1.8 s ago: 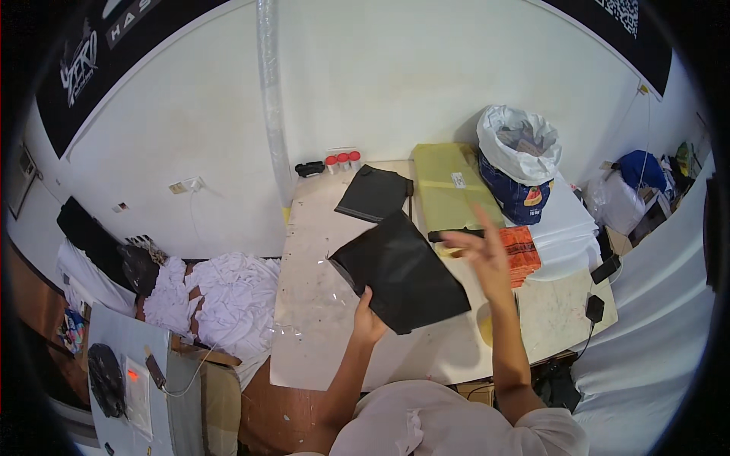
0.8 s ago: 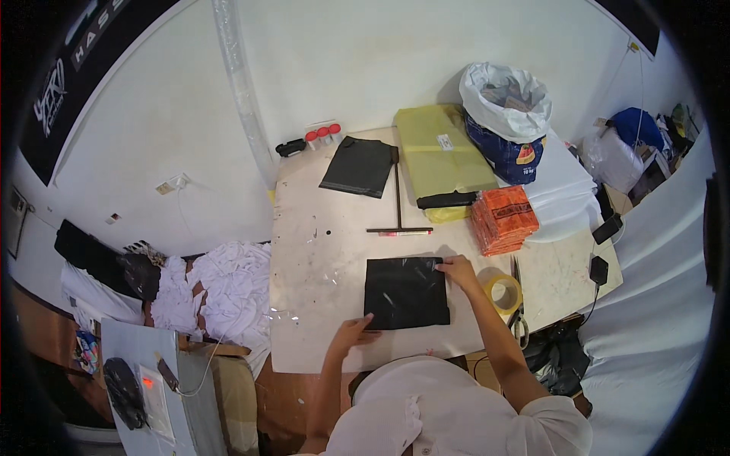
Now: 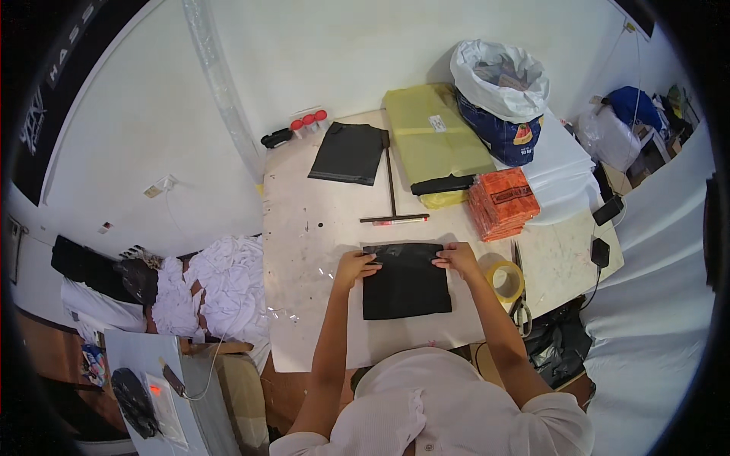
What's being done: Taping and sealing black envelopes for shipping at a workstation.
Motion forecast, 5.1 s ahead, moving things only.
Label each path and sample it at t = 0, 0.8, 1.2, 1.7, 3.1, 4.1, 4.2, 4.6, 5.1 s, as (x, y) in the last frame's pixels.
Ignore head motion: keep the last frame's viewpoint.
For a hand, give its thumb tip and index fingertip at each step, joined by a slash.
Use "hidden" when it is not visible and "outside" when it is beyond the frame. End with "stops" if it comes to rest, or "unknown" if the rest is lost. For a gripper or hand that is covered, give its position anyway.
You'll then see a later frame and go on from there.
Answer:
T-handle socket wrench: (391, 185) (391, 185) (391, 185) (391, 185) (384, 188) (401, 213) stops
left hand: (373, 254)/(372, 257) (363, 279)/(364, 276) (357, 283)/(360, 282) (432, 294)/(429, 272) (432, 286)/(428, 267) (440, 282)/(437, 263) (441, 282)/(441, 263) (440, 285)/(439, 267) (454, 322)/(459, 304)
right hand: (439, 254)/(440, 253) (448, 271)/(443, 268) (449, 279)/(442, 276) (449, 280)/(443, 276) (403, 219)/(414, 219) (438, 222)/(444, 231) (463, 214)/(465, 226) (550, 213)/(546, 219) (515, 284)/(517, 274)

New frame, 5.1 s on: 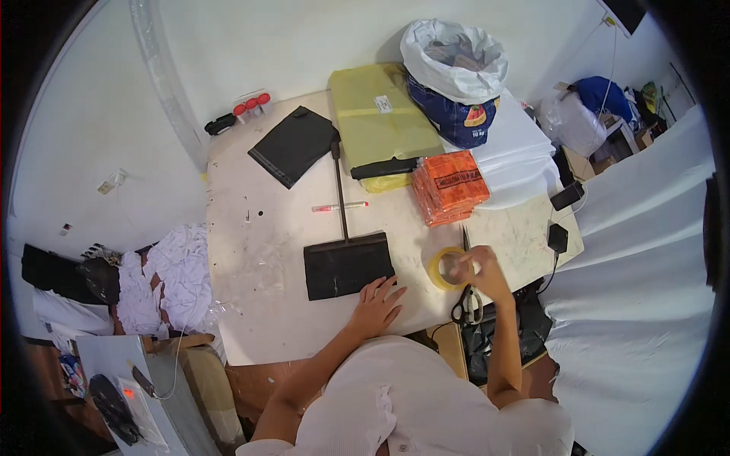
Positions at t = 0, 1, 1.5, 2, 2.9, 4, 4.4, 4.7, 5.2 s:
roll of yellowish packing tape: (449, 268) (485, 273) (497, 254) (500, 236) (475, 244) (461, 248) (444, 251) (445, 247) (463, 244)
left hand: (400, 309)/(405, 291) (466, 297)/(473, 268) (470, 275)/(469, 240) (474, 276)/(449, 234) (449, 282)/(417, 249) (461, 272)/(467, 254) (442, 267)/(445, 256) (432, 266)/(434, 253) (428, 264)/(429, 257)
right hand: (463, 271)/(466, 260) (472, 312)/(471, 278) (502, 280)/(476, 255) (510, 269)/(486, 250) (496, 270)/(463, 254) (447, 289)/(449, 250) (428, 285)/(431, 248) (429, 277)/(438, 240) (439, 268)/(449, 236)

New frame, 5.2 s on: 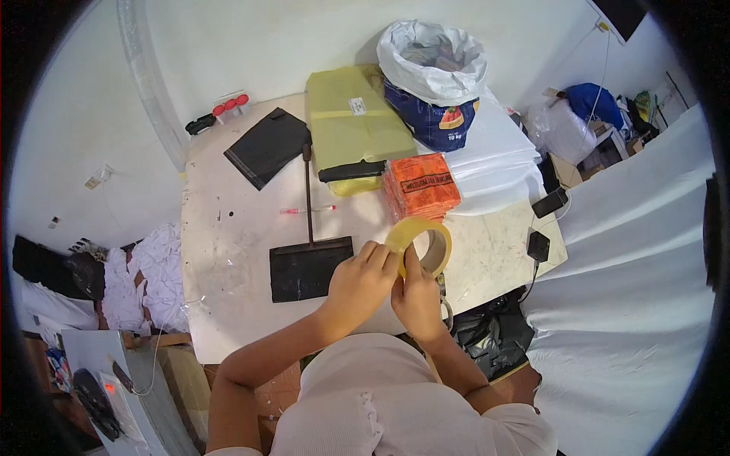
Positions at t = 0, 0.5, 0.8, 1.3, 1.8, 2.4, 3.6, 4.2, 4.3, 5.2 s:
roll of yellowish packing tape: (419, 250) (423, 248) (413, 250) (394, 251) (393, 304) (393, 291) (408, 285) (421, 251) (426, 245) (409, 286)
left hand: (385, 270)/(386, 263) (397, 248)/(395, 244) (411, 259)/(413, 227) (402, 259)/(401, 249) (368, 221)/(369, 201) (422, 277)/(432, 249) (426, 288)/(425, 282) (434, 247)/(431, 245) (427, 237)/(426, 235) (396, 221)/(396, 226)
right hand: (399, 275)/(410, 242) (410, 278)/(421, 243) (410, 284)/(420, 244) (396, 288)/(403, 246) (407, 336)/(399, 312) (420, 286)/(421, 276) (461, 284)/(448, 266) (402, 271)/(407, 255) (410, 258)/(412, 245) (416, 300)/(406, 290)

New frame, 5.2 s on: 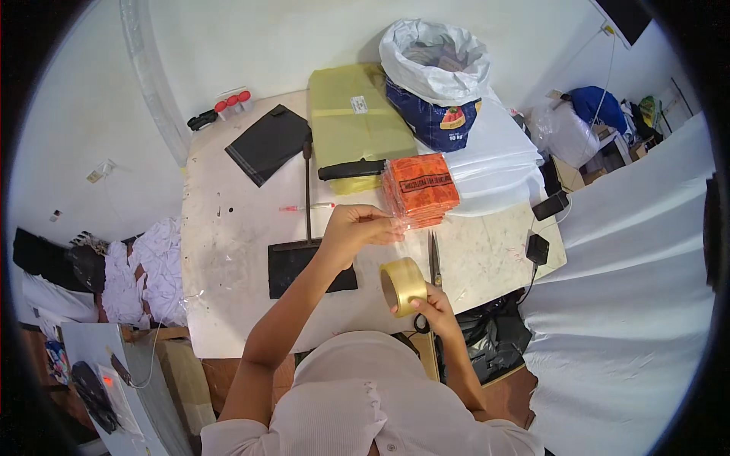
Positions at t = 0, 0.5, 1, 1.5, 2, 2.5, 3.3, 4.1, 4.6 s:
roll of yellowish packing tape: (404, 286) (388, 289) (388, 289) (388, 289) (388, 289) (388, 289) (386, 311) (416, 271) (416, 271)
large black-handled scissors: (437, 283) (437, 285) (447, 292) (469, 289) (451, 272) (453, 272) (435, 300) stops
strip of clear tape: (398, 242) (396, 247) (398, 239) (398, 237) (392, 236) (391, 220) (350, 255) (317, 332) (318, 291)
left hand: (392, 222)/(392, 226) (394, 217)/(396, 183) (405, 209)/(412, 171) (409, 206)/(419, 173) (408, 203)/(420, 176) (394, 183)/(409, 165) (306, 223)/(343, 199) (271, 352)/(336, 306) (281, 309)/(288, 304)
right hand: (411, 300)/(401, 290) (414, 322)/(421, 306) (448, 323)/(462, 312) (485, 325)/(498, 303) (475, 302)/(484, 280) (477, 298)/(482, 283) (383, 334)/(386, 310) (334, 310)/(321, 295) (350, 280)/(350, 273)

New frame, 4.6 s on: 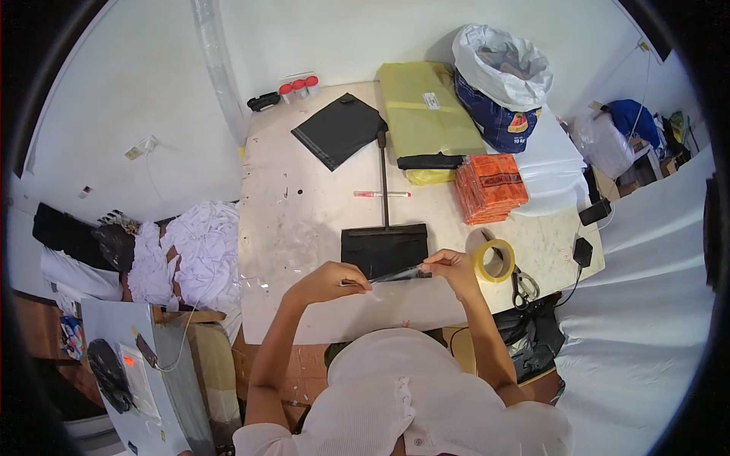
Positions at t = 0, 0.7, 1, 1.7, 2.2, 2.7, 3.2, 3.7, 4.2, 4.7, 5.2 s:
strip of clear tape: (397, 277) (457, 250) (463, 250) (454, 252) (465, 254) (467, 249) (451, 244) (449, 243) (444, 245) (429, 234) (397, 229)
left hand: (358, 294)/(367, 289) (457, 291)/(442, 240) (465, 285)/(449, 243) (436, 278)/(432, 238) (438, 280)/(431, 236) (442, 287)/(445, 253) (427, 259)/(435, 254) (431, 272)/(436, 259) (429, 274)/(432, 275) (399, 226)/(393, 235) (367, 212)/(361, 219)
right hand: (428, 268)/(428, 261) (471, 237)/(481, 228) (476, 242)/(489, 236) (482, 247)/(488, 243) (492, 242)/(497, 239) (491, 237)/(496, 234) (481, 233)/(488, 229) (477, 234)/(481, 231) (471, 236)/(475, 233) (452, 239)/(456, 238) (422, 244)/(427, 245)

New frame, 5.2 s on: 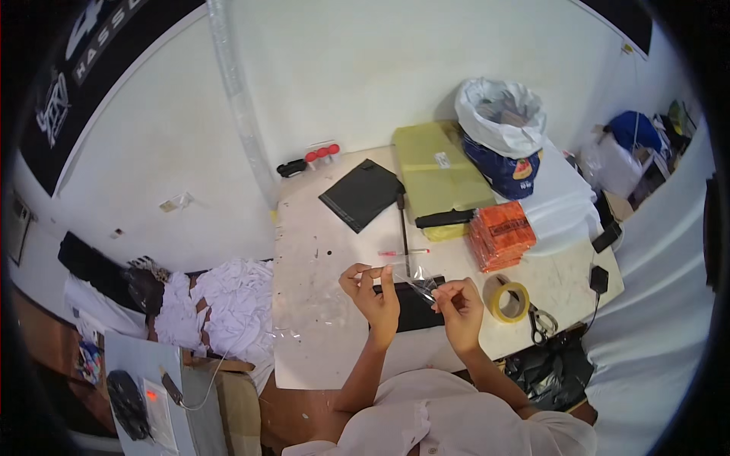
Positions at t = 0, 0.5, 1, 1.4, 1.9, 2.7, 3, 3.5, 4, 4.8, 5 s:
strip of clear tape: (414, 280) (406, 279) (406, 288) (403, 289) (364, 313) (340, 324) (359, 323) (276, 282) (282, 283) (276, 273) hidden
left hand: (387, 268)/(383, 274) (380, 264)/(378, 272) (376, 264)/(374, 271) (373, 263)/(373, 272) (330, 310)/(339, 310) (337, 321)/(328, 310) (351, 327)/(354, 323) (278, 287)/(275, 281) (295, 285)/(293, 281) (280, 284)/(280, 274) (284, 293)/(281, 274)
right hand: (437, 292)/(441, 293) (432, 295)/(437, 297) (430, 303)/(435, 305) (429, 306)/(434, 310) (387, 317)/(388, 302) (350, 325)/(345, 312) (365, 322)/(362, 302) (459, 259)/(470, 236) (474, 263)/(484, 245) (480, 265)/(488, 249) (476, 261)/(483, 245)

